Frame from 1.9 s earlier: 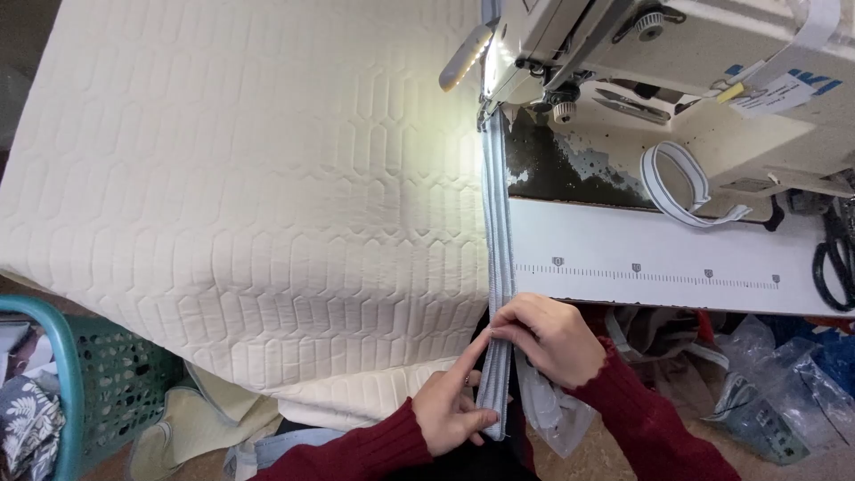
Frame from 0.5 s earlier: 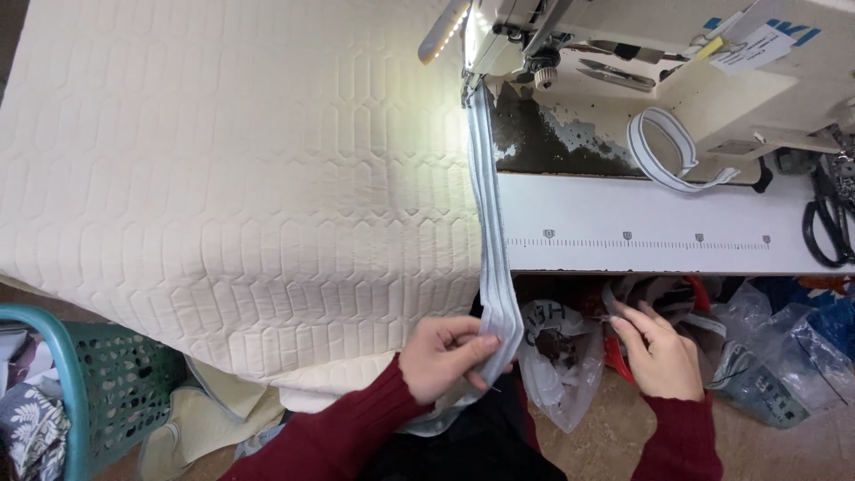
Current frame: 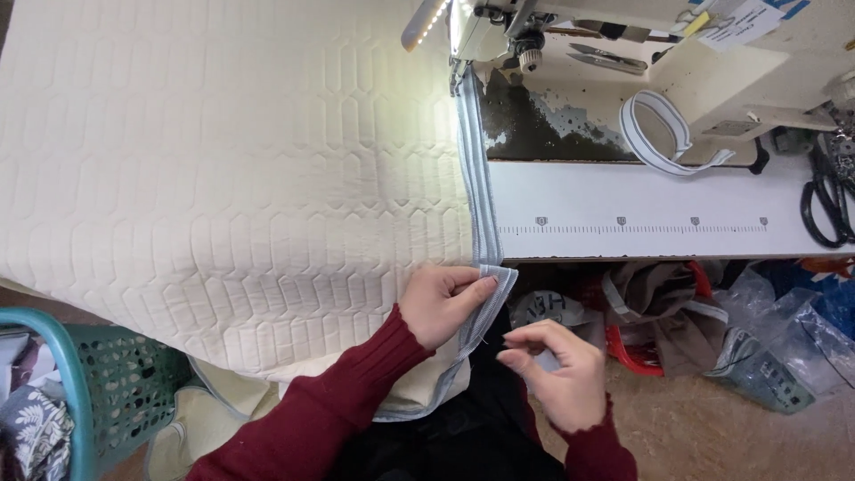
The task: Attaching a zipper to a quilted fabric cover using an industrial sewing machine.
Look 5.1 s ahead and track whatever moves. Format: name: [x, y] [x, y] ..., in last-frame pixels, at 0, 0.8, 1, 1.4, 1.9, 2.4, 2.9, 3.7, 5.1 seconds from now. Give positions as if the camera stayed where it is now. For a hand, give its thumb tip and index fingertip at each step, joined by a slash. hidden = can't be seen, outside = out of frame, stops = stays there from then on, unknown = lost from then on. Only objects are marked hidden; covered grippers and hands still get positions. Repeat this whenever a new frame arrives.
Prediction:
long light blue zipper tape: [486, 251] [488, 252] [488, 250] [486, 251] [488, 250] [486, 253] [487, 253] [488, 264] [492, 223]
left hand: [495, 279]/[473, 310] [492, 277]/[472, 310] [490, 275]/[485, 301] [497, 283]/[497, 300] [492, 283]/[483, 306] [491, 286]/[499, 290] [482, 297]/[484, 281] [461, 346]/[459, 317] [465, 250]/[461, 234]
right hand: [499, 352]/[508, 343] [720, 314]/[714, 322] [753, 300]/[744, 307] [523, 330]/[528, 327] [509, 323]/[512, 320] [508, 326]/[514, 326] [481, 330]/[487, 316] [599, 332]/[600, 330] [492, 223]/[488, 223]

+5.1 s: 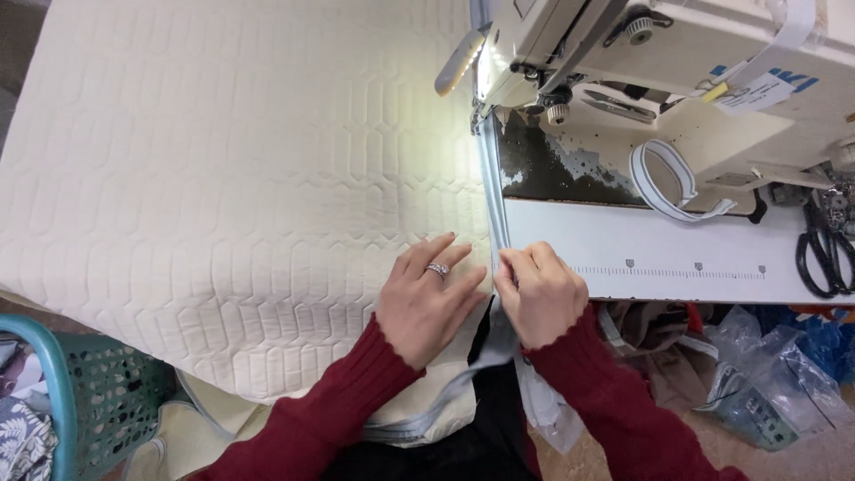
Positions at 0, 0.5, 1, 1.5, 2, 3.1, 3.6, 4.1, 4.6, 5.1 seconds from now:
cream quilted fabric cover: [261, 187] [266, 186] [267, 184] [267, 137] [267, 138] [273, 160] [289, 155] [294, 183] [271, 168] [271, 164]
long light blue zipper tape: [500, 254] [495, 258] [493, 248] [485, 214] [487, 209] [487, 197] [487, 197] [492, 217] [498, 241] [502, 236]
left hand: [485, 287]/[481, 271] [479, 286]/[480, 271] [439, 229]/[457, 227] [474, 96]/[480, 67] [453, 65]/[466, 59] outside/[40, 8] outside [56, 34]/[8, 41] [505, 346]/[475, 329] [545, 375]/[520, 389]
right hand: [507, 259]/[504, 258] [492, 271]/[485, 269] [476, 282]/[483, 272] [475, 267]/[477, 267] [471, 237]/[476, 228] [507, 243]/[525, 212] unknown

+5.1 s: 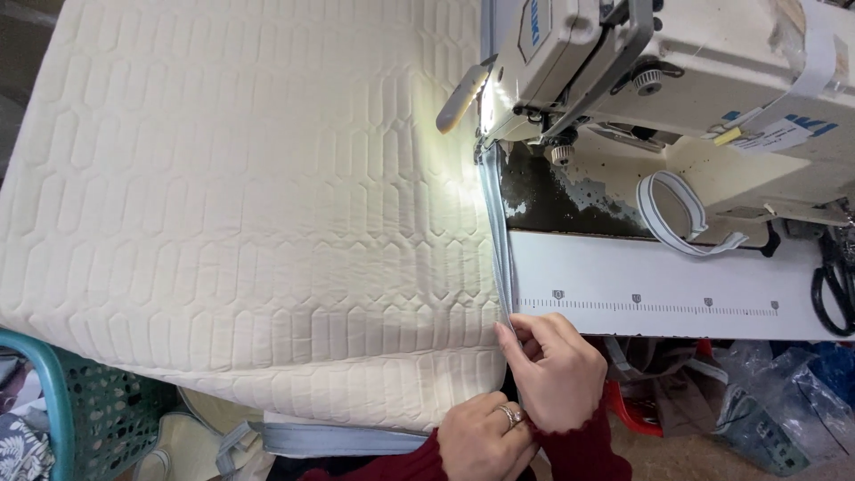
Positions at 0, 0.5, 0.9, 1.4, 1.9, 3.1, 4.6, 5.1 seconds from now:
cream quilted fabric cover: [267, 200] [263, 188] [272, 190] [277, 189] [271, 163] [304, 109] [267, 147] [259, 208]
long light blue zipper tape: [502, 274] [516, 269] [498, 275] [498, 275] [493, 242] [490, 184] [489, 220] [442, 280]
left hand: [545, 425]/[519, 436] [471, 321]/[479, 273] [471, 322]/[485, 280] [473, 324]/[500, 288] [469, 121]/[460, 116] [488, 40]/[468, 25] [195, 152]/[165, 128] [393, 478]/outside
right hand: [501, 325]/[510, 325] [529, 316]/[531, 305] [503, 328]/[499, 320] [496, 341]/[495, 325] [488, 327]/[482, 327] [487, 209]/[484, 205] unknown

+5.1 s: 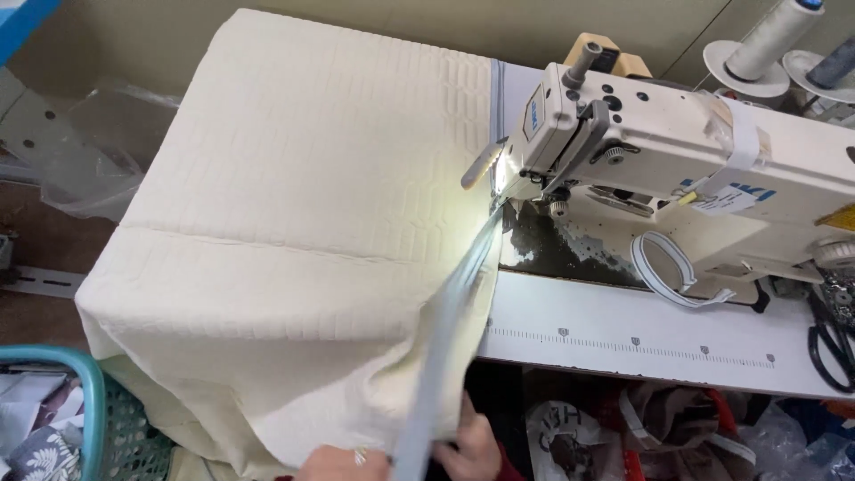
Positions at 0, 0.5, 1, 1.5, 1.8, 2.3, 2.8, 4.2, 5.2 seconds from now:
cream quilted fabric cover: [307, 234] [315, 256] stops
long light blue zipper tape: [450, 307] [482, 326] [508, 342] [499, 348] [500, 352] [498, 363] [497, 364] [499, 356] [494, 364]
right hand: [426, 441]/[422, 423] [544, 435]/[527, 401] [516, 468]/[506, 464] [549, 421]/[548, 416] [496, 381]/[500, 384] [502, 406]/[510, 406] [501, 382]/[504, 391] [508, 338]/[518, 346] [516, 428]/[519, 419]

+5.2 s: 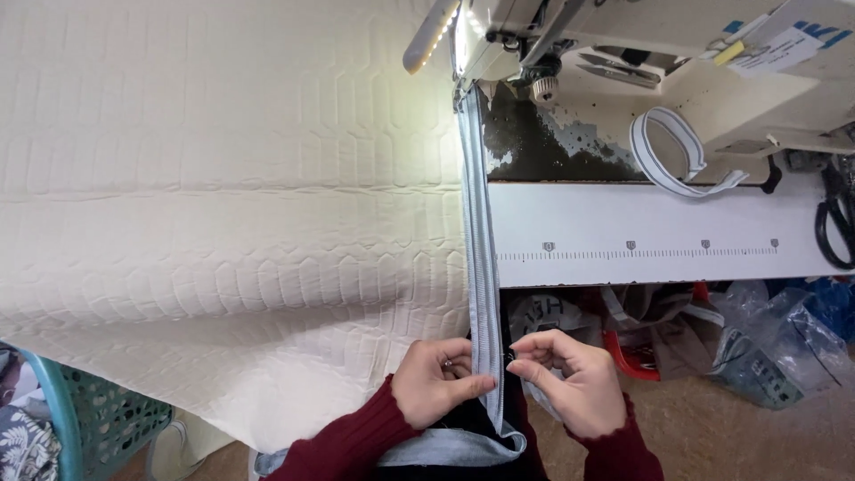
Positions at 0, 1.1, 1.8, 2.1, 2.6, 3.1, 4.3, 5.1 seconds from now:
long light blue zipper tape: [482, 287] [555, 295] [550, 299] [525, 305] [544, 307] [513, 309] [513, 302] [508, 242]
left hand: [497, 384]/[498, 366] [529, 382]/[521, 327] [504, 364]/[520, 405] [531, 437]/[549, 420] [528, 437]/[540, 409] outside/[553, 470] outside/[550, 476] [523, 437]/[505, 454]
right hand: [512, 364]/[514, 353] [660, 405]/[657, 408] [753, 404]/[744, 409] [642, 375]/[624, 356] [566, 349]/[544, 345] [642, 356]/[650, 340] [611, 366]/[603, 364] [513, 241]/[508, 243]

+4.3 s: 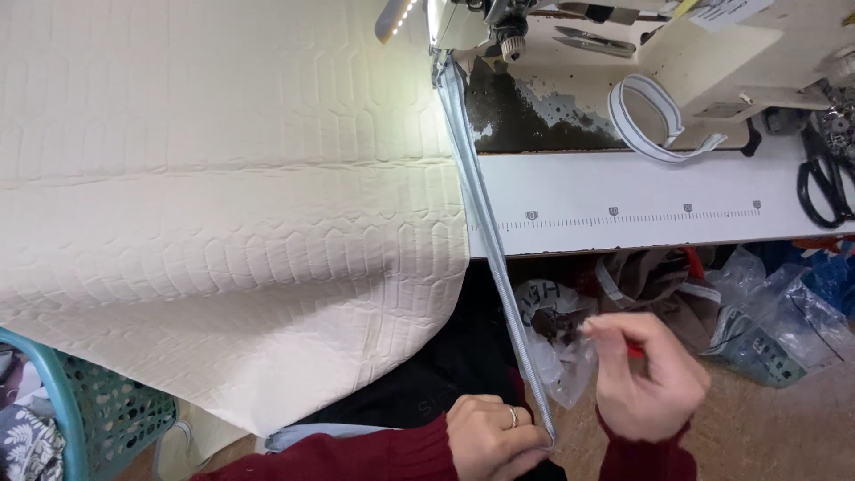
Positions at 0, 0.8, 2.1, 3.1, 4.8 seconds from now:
cream quilted fabric cover: [238, 180] [238, 180] [226, 142] [229, 102] [268, 136]
long light blue zipper tape: [500, 274] [495, 221] [463, 188] [453, 135] [470, 165]
left hand: [554, 445]/[542, 439] [517, 408]/[500, 426] [414, 66]/[408, 51] outside [32, 10]/outside
right hand: [591, 320]/[584, 321] [495, 212]/[490, 213] [448, 239]/[452, 225] [432, 165]/[438, 143] unknown

